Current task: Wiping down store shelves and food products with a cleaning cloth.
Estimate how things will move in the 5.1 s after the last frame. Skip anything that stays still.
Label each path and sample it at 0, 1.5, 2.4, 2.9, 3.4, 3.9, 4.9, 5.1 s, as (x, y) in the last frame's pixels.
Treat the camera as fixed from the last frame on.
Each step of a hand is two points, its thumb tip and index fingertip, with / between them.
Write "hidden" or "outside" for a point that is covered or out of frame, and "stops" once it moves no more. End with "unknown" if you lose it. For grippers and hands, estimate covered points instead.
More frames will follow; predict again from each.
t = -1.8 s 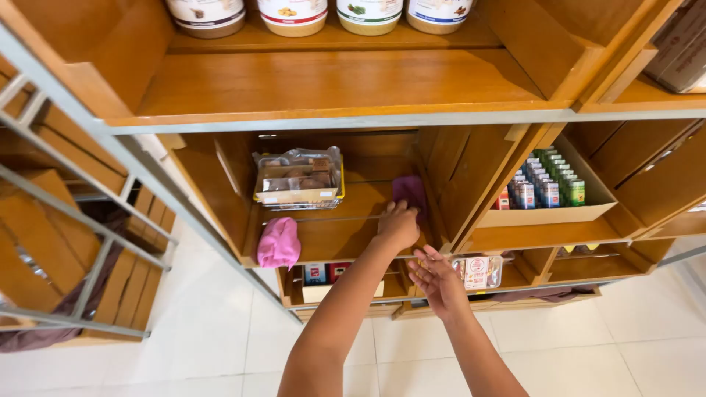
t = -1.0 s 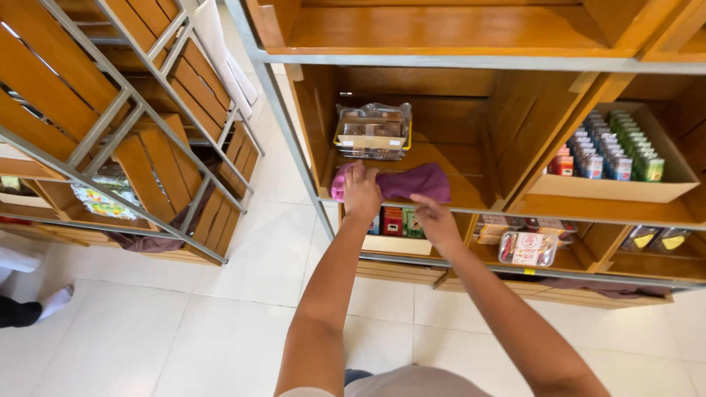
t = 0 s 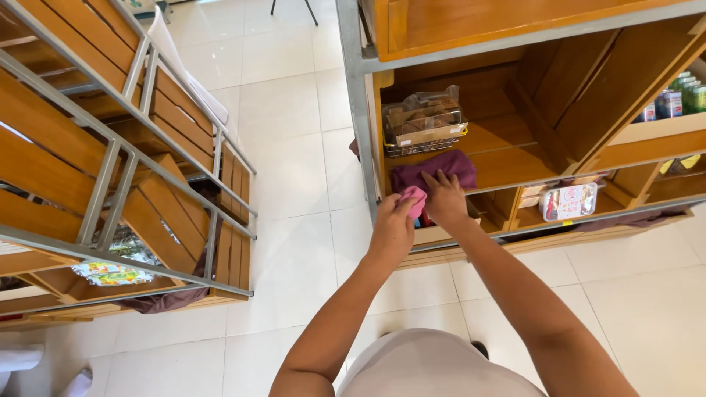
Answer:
pink cloth: (413, 201) (439, 155) (407, 135) (430, 136) (396, 176) (399, 214) (500, 344) (485, 342)
clear box of round cookies: (425, 121) (425, 121) (423, 116) (445, 109) (457, 158) (435, 242) (500, 310) (498, 325)
left hand: (408, 218)/(415, 198) (437, 151)/(430, 147) (409, 133)/(403, 127) (427, 133)/(424, 124) (398, 175)/(398, 164) (397, 226)/(388, 201) (476, 353)/(500, 340) (473, 360)/(489, 340)
right hand: (428, 198)/(424, 171) (478, 128)/(468, 126) (447, 94)/(469, 117) (486, 91)/(474, 105) (499, 150)/(478, 152) (471, 247)/(452, 243) (542, 328)/(518, 315) (539, 341)/(518, 328)

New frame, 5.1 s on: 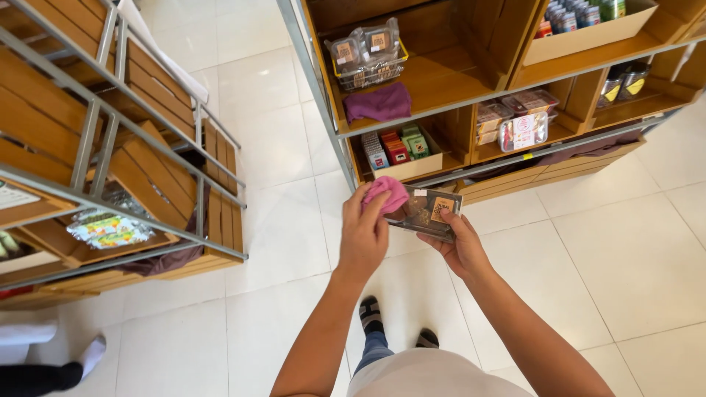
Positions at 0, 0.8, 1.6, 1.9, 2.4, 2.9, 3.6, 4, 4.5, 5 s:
pink cloth: (386, 195) (366, 217) (300, 207) (294, 205) (287, 195) (302, 187) (370, 160) (407, 147) (414, 155) (393, 145)
clear box of round cookies: (422, 211) (415, 219) (296, 240) (296, 234) (291, 216) (308, 234) (389, 173) (436, 138) (454, 119) (437, 126)
left hand: (382, 216)/(389, 193) (364, 219)/(365, 201) (294, 219)/(313, 202) (294, 219)/(307, 198) (285, 190)/(297, 180) (303, 180)/(317, 179) (362, 147)/(378, 149) (402, 144)/(405, 131) (407, 152)/(413, 137) (387, 135)/(399, 128)
right hand: (448, 209)/(436, 208) (445, 219)/(442, 211) (334, 214)/(350, 207) (330, 207)/(353, 200) (307, 217)/(318, 207) (326, 235)/(332, 222) (411, 161)/(397, 170) (451, 130)/(435, 139) (466, 120)/(478, 100) (474, 120)/(471, 126)

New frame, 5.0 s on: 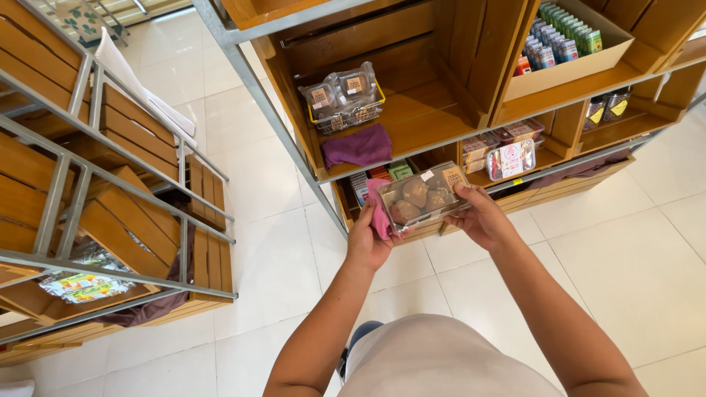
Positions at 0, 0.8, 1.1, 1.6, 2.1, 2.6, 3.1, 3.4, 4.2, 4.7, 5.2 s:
pink cloth: (378, 211) (347, 226) (361, 246) (354, 257) (335, 205) (390, 145) (400, 129) (398, 129) (396, 115) (394, 109) (358, 143)
clear box of round cookies: (424, 196) (393, 195) (376, 206) (367, 232) (395, 212) (437, 127) (421, 99) (418, 99) (415, 92) stops
left hand: (371, 202)/(384, 192) (341, 223)/(348, 209) (358, 242)/(356, 223) (340, 246)/(353, 231) (319, 192)/(338, 186) (393, 140)/(391, 131) (400, 125)/(395, 119) (398, 126)/(393, 120) (395, 110)/(388, 105) (394, 104)/(389, 98) (361, 144)/(354, 134)
right hand: (462, 185)/(460, 188) (418, 208)/(413, 200) (389, 226)/(384, 221) (389, 252)/(389, 244) (421, 225)/(417, 221) (466, 128)/(468, 124) (450, 90)/(444, 98) (446, 91)/(437, 105) (440, 95)/(432, 102) (435, 91)/(432, 94) (394, 140)/(388, 133)

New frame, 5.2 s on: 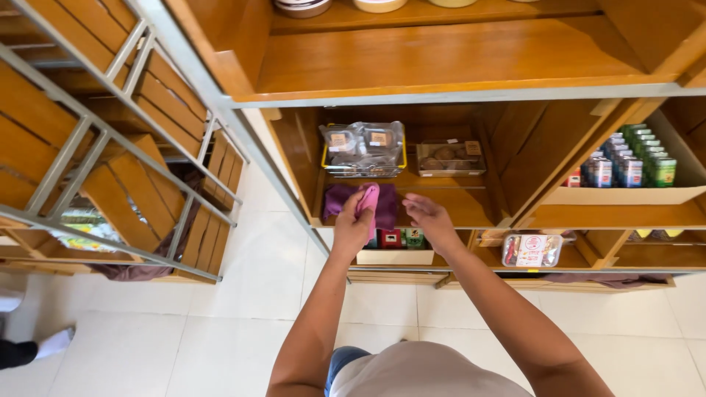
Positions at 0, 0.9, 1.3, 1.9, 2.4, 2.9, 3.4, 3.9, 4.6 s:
pink cloth: (368, 205) (314, 233) (321, 236) (393, 220) (390, 207) (356, 204) (337, 207) (327, 223) (320, 239)
purple cloth: (353, 203) (353, 209) (428, 206) (451, 197) (408, 194) (365, 203) (372, 203) (379, 204) (379, 204)
left hand: (371, 208)/(368, 193) (313, 238)/(319, 220) (320, 240)/(327, 225) (392, 228)/(396, 210) (392, 216)/(389, 192) (354, 217)/(355, 197) (337, 207)/(336, 186) (316, 213)/(328, 213) (307, 233)/(317, 229)
right hand: (411, 209)/(408, 196) (343, 231)/(349, 220) (416, 219)/(424, 208) (457, 210)/(450, 205) (408, 213)/(401, 205) (381, 218)/(375, 207) (358, 223)/(363, 214) (329, 223)/(346, 204) (330, 250)/(347, 237)

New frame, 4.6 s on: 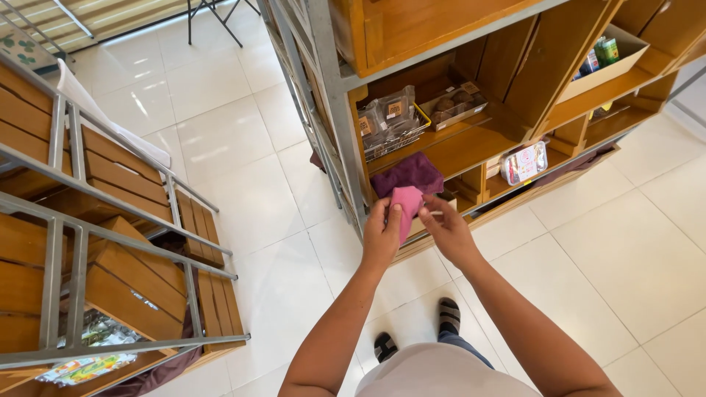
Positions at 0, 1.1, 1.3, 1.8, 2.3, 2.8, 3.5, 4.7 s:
pink cloth: (406, 208) (401, 159) (396, 163) (406, 163) (416, 163) (453, 194) (485, 151) (482, 131)
small clear-wrapped brownie packet: (394, 108) (394, 108) (394, 108) (384, 105) (438, 96) (495, 185) (503, 140) (496, 111)
left hand: (399, 205)/(399, 201) (398, 152)/(401, 155) (392, 153)/(394, 157) (403, 155)/(401, 159) (420, 157)/(413, 156) (457, 201)/(430, 171) (503, 155)/(493, 147) (488, 134)/(484, 123)
right hand: (421, 213)/(423, 199) (421, 114)/(419, 107) (414, 102)/(414, 88) (400, 89)/(402, 88) (464, 86)/(462, 87) (529, 176)/(521, 179) (528, 132)/(523, 129) (515, 128)/(516, 108)

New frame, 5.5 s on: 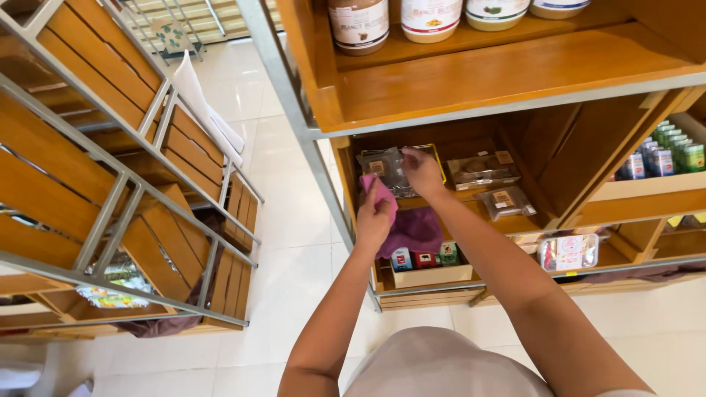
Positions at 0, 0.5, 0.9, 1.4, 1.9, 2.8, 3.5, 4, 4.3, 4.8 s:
pink cloth: (381, 195) (383, 204) (392, 198) (481, 197) (483, 198) (496, 204) (400, 179) (396, 173) (391, 166) (424, 162)
small clear-wrapped brownie packet: (379, 167) (387, 163) (440, 145) (507, 183) (513, 185) (528, 180) (512, 178) stops
small clear-wrapped brownie packet: (418, 161) (418, 161) (418, 161) (418, 161) (418, 161) (418, 161) (418, 161) (421, 160) (426, 165) (467, 177)
left hand: (384, 201)/(376, 177) (387, 210)/(383, 186) (395, 205)/(392, 182) (492, 203)/(486, 185) (501, 206)/(489, 193) (504, 207)/(499, 194) (402, 180)/(402, 168) (399, 175)/(402, 166) (396, 170)/(398, 157) (437, 171)/(433, 154)
right hand: (402, 162)/(404, 151) (404, 154)/(407, 153) (463, 143)/(463, 142) (538, 178)/(534, 179) (534, 192)/(545, 169) (531, 215)/(524, 204) (446, 173)/(446, 168) (431, 163)/(436, 165) (445, 160)/(441, 166) (491, 161)/(491, 167)

